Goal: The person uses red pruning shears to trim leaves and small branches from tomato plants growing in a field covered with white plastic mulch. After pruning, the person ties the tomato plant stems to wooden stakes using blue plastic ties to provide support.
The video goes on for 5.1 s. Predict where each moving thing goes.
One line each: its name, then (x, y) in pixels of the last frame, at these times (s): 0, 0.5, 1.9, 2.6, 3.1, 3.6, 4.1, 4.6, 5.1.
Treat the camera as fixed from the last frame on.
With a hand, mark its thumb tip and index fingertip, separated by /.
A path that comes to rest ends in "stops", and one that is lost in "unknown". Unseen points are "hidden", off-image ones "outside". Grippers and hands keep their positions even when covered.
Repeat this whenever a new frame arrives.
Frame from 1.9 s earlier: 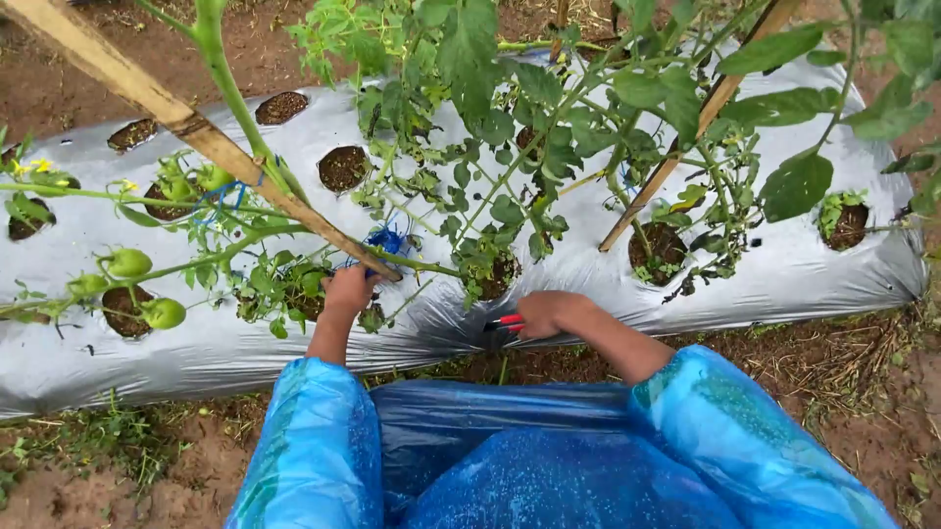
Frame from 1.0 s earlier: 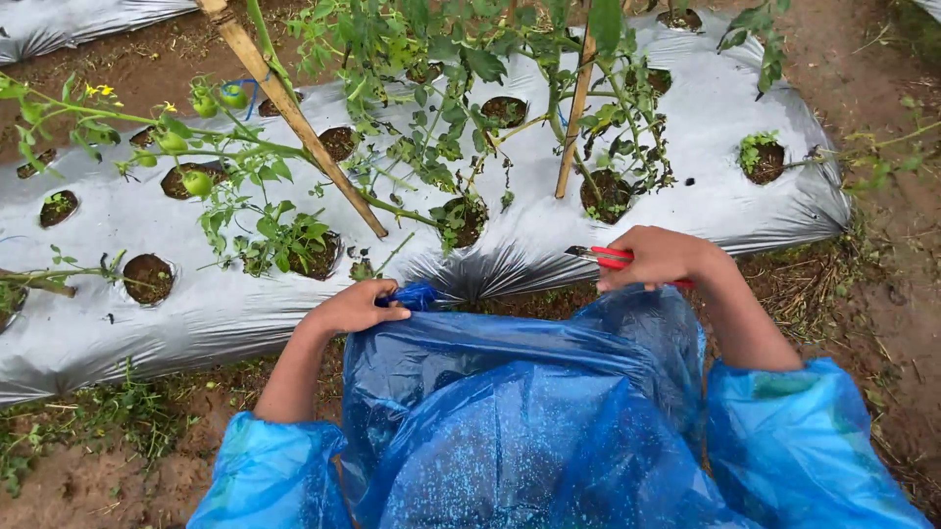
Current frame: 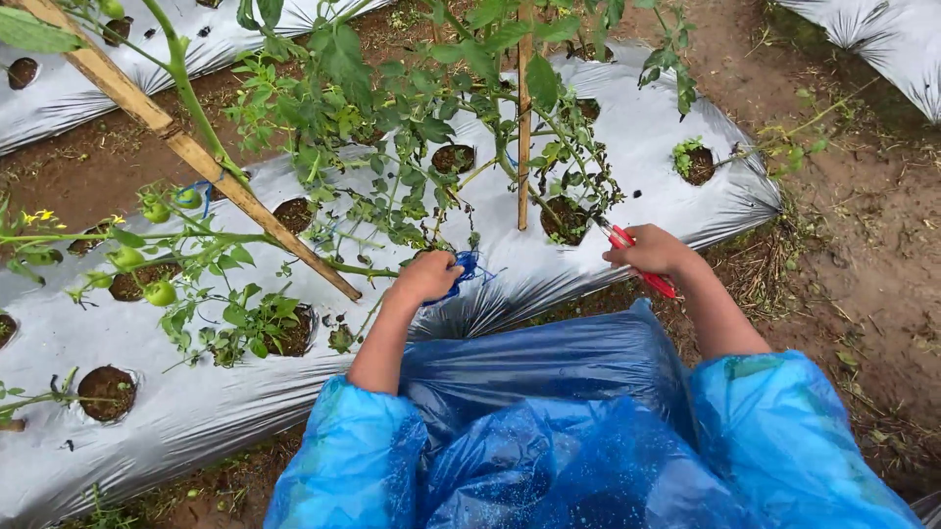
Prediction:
red pruning shears: (625, 244) (519, 197) (503, 171) (513, 220) (543, 219) (618, 151) (597, 166) (642, 171) (624, 198)
bundle of blue plastic ties: (456, 273) (467, 238) (477, 229) (477, 240) (488, 240) (519, 238) (554, 234) (575, 222) (561, 244)
yellowed tomato leaf stalk: (470, 178) (470, 178) (473, 172) (473, 180) (513, 238) hidden hidden hidden hidden
left hand: (460, 265)/(450, 281) (464, 199)/(433, 196) (468, 192)/(471, 210) (469, 201)/(467, 212) (498, 216)/(495, 203) (533, 212)/(536, 188) (579, 197)/(573, 190) (594, 190)/(576, 169) (567, 197)/(557, 195)
right hand: (611, 256)/(617, 257) (518, 217)/(528, 212) (504, 190)/(503, 159) (515, 235)/(524, 219) (541, 221)/(541, 221) (594, 161)/(594, 153) (577, 175)/(573, 173) (628, 176)/(627, 181) (608, 195)/(616, 205)

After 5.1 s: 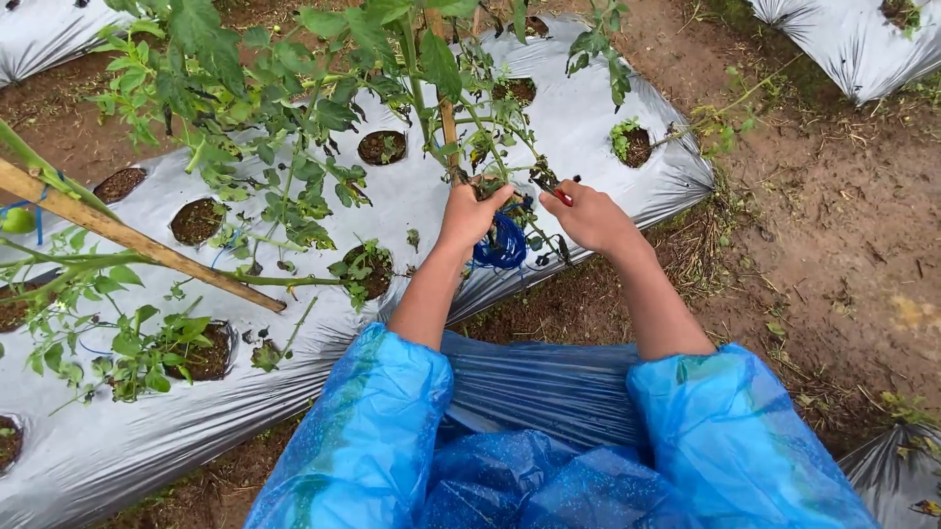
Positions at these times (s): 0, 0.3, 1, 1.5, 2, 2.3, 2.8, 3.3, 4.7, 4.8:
red pruning shears: (560, 194) (533, 182) (531, 172) (535, 171) (531, 173) (526, 172) (537, 172) (547, 191) (543, 200) (543, 200)
bundle of blue plastic ties: (500, 242) (488, 245) (456, 224) (393, 192) (425, 165) stops
left hand: (503, 191)/(493, 189) (493, 190)/(485, 191) (467, 185)/(444, 177) (407, 195)/(390, 186) (486, 138)/(479, 135) (491, 139)/(491, 135) (488, 137)/(489, 133) (501, 160)/(499, 128) (504, 153)/(486, 148) (502, 151)/(484, 148)
right hand: (543, 193)/(553, 201) (515, 180)/(529, 201) (514, 171)/(531, 196) (519, 164)/(539, 194) (514, 168)/(530, 197) (516, 170)/(525, 190) (525, 168)/(535, 188) (527, 187)/(553, 208) (521, 200)/(553, 207) (531, 199)/(554, 207)

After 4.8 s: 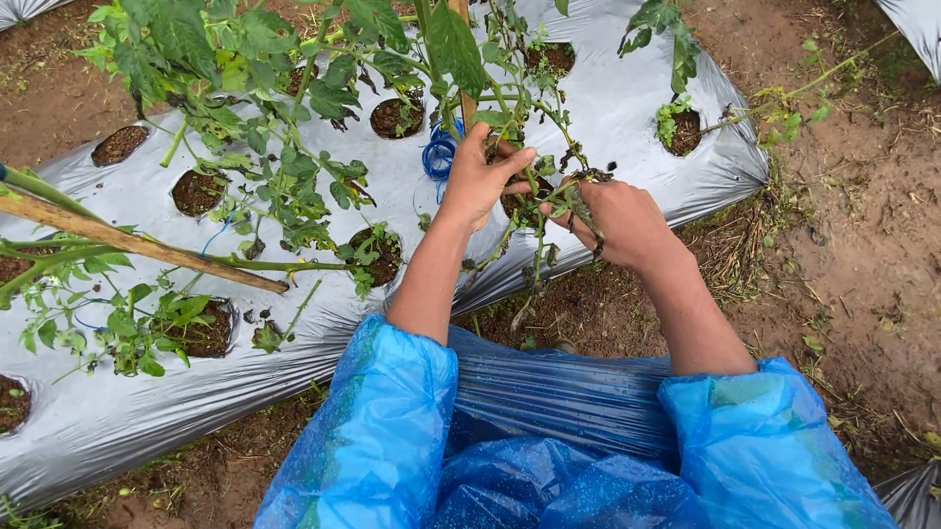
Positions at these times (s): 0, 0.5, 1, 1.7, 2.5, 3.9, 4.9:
red pruning shears: (573, 210) (563, 191) (561, 190) (562, 206) (567, 210) (564, 196) (531, 143)
left hand: (529, 146)/(509, 139) (521, 147)/(497, 126) (527, 145)/(504, 126) (528, 150)/(515, 123) (522, 152)/(523, 131) (517, 156)/(516, 130) (492, 148)/(502, 144)
right hand: (559, 210)/(585, 218) (534, 193)/(568, 206) (535, 183)/(567, 207) (533, 207)/(569, 213) (538, 210)/(577, 219) (564, 209)/(575, 197) (524, 151)/(536, 164)

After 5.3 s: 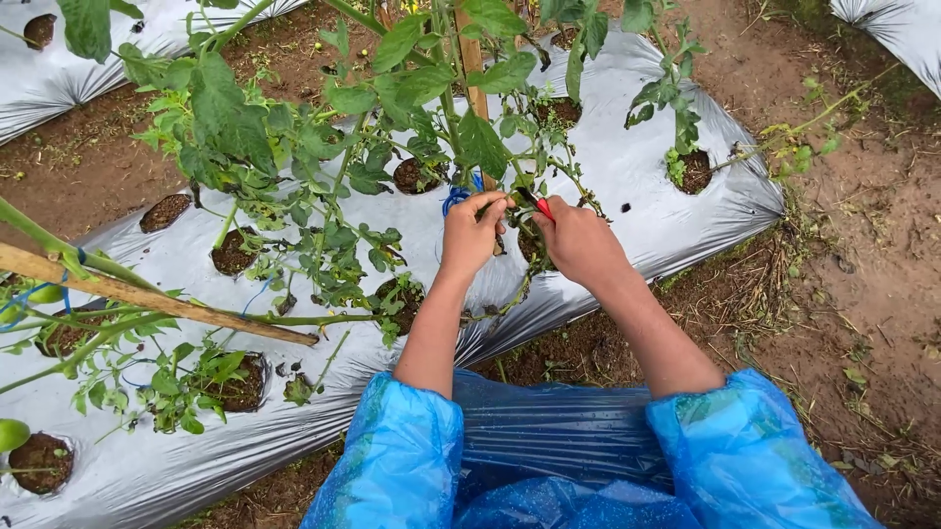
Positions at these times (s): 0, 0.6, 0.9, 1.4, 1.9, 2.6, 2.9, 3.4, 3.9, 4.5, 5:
red pruning shears: (541, 207) (615, 205) (585, 217) (575, 225) (563, 232) (594, 234) (592, 143) hidden hidden hidden hidden
left hand: (503, 205)/(511, 202) (506, 206)/(506, 192) (542, 206)/(547, 208) (536, 222)/(544, 234) (529, 235)/(533, 250) (548, 191)/(544, 168) (520, 179)/(536, 183) (513, 180)/(478, 177) (503, 172)/(479, 158) stops
right hand: (539, 214)/(549, 224) (609, 216)/(604, 231) (584, 226)/(588, 233) (576, 236)/(579, 242) (564, 244)/(573, 258) (582, 235)/(581, 255) (589, 152)/(586, 166) (500, 100)/(515, 126) (500, 113)/(496, 110) (515, 143)/(511, 136) (521, 118)/(517, 118)

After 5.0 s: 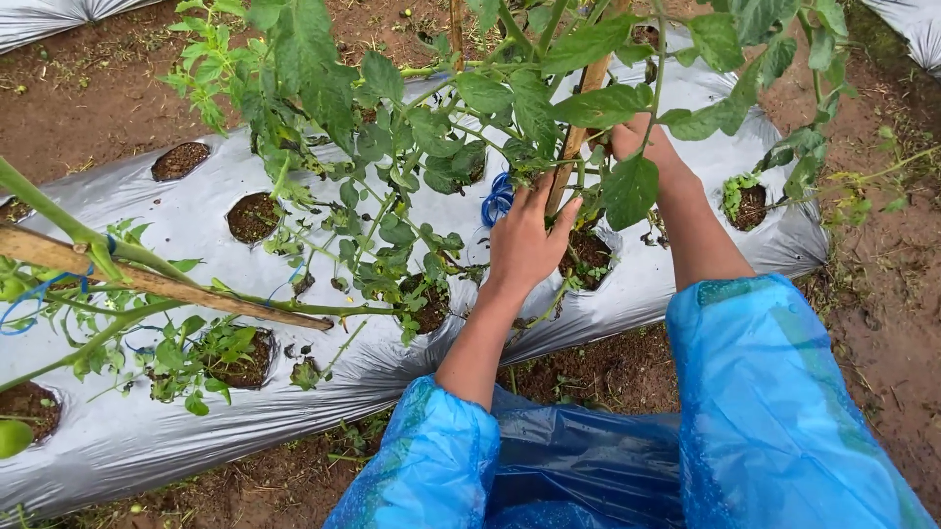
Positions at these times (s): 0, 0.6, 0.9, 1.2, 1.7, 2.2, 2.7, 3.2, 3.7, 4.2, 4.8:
red pruning shears: hidden hidden hidden hidden hidden (596, 138) (616, 150) (635, 162) (658, 257) (678, 258) (631, 272)
left hand: (579, 199)/(550, 174) (574, 207)/(550, 176) (577, 207)/(542, 222) (571, 216)/(548, 223) (597, 182)/(541, 162) (581, 190)/(559, 187) (578, 192)/(556, 202) (564, 224)/(558, 202) (579, 314)/(569, 313) (629, 303)/(619, 286) (496, 205)/(493, 189)
right hand: (588, 129)/(583, 129) (577, 131)/(564, 103) (578, 114)/(565, 120) (580, 131)/(592, 142) (601, 151)/(594, 126) (589, 108)/(593, 150) (582, 116)/(598, 156) (622, 143)/(629, 171) (643, 266)/(649, 283) (673, 275)/(678, 272) (632, 291)/(627, 287)

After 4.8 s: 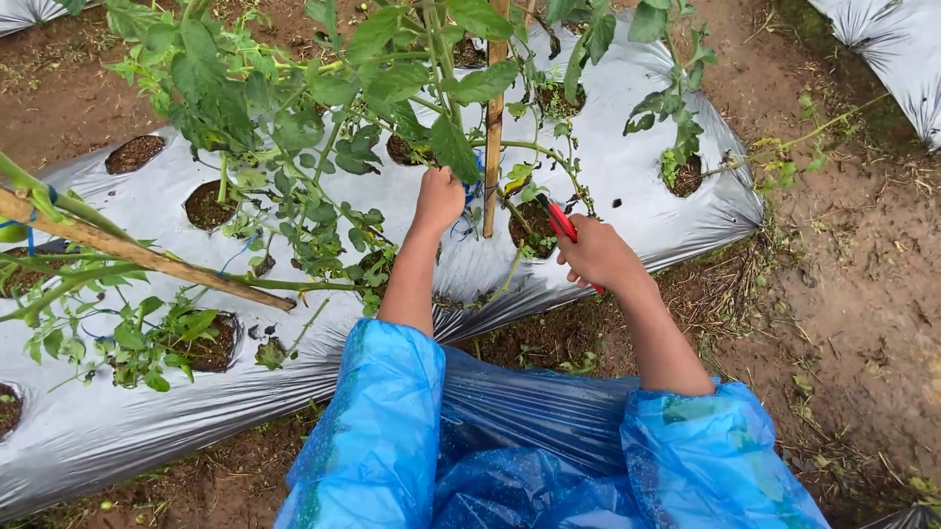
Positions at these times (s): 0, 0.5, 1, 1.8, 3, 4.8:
red pruning shears: (563, 225) (535, 196) (512, 162) (513, 190) (543, 216) (490, 216)
bundle of blue plastic ties: (469, 184) (469, 173) (476, 171) hidden (474, 186) (485, 164)
left hand: (446, 177)/(444, 163) (487, 171)/(444, 159) (498, 156)/(467, 114) (498, 158)/(479, 119) (481, 153)/(461, 123) (398, 183)/(405, 176)
right hand: (564, 241)/(562, 241) (536, 221)/(538, 183) (517, 204)/(513, 158) (520, 203)/(516, 173) (540, 231)/(542, 228) (483, 252)/(486, 216)

